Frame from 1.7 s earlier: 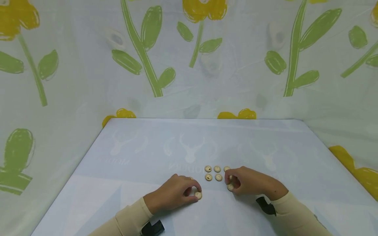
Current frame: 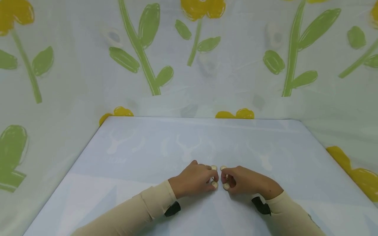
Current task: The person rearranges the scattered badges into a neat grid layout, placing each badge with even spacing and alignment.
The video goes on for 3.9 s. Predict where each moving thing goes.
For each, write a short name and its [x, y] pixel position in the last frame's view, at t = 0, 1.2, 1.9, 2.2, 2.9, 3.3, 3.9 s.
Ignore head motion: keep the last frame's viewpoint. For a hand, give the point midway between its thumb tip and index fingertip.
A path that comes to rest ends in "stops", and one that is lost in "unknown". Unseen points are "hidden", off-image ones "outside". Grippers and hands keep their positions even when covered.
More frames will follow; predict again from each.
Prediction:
round wooden badge: hidden hidden hidden [186, 179] [186, 179] [186, 179] [194, 180]
left hand: [215, 186] [215, 188] [198, 174] [188, 173] [187, 181] [186, 181] [194, 181]

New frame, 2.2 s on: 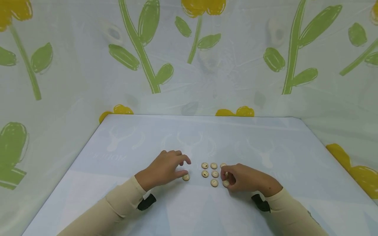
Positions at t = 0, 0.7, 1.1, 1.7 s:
round wooden badge: [186, 177] [186, 177] [186, 176] [194, 178]
left hand: [188, 171] [187, 179] [187, 179] [194, 179]

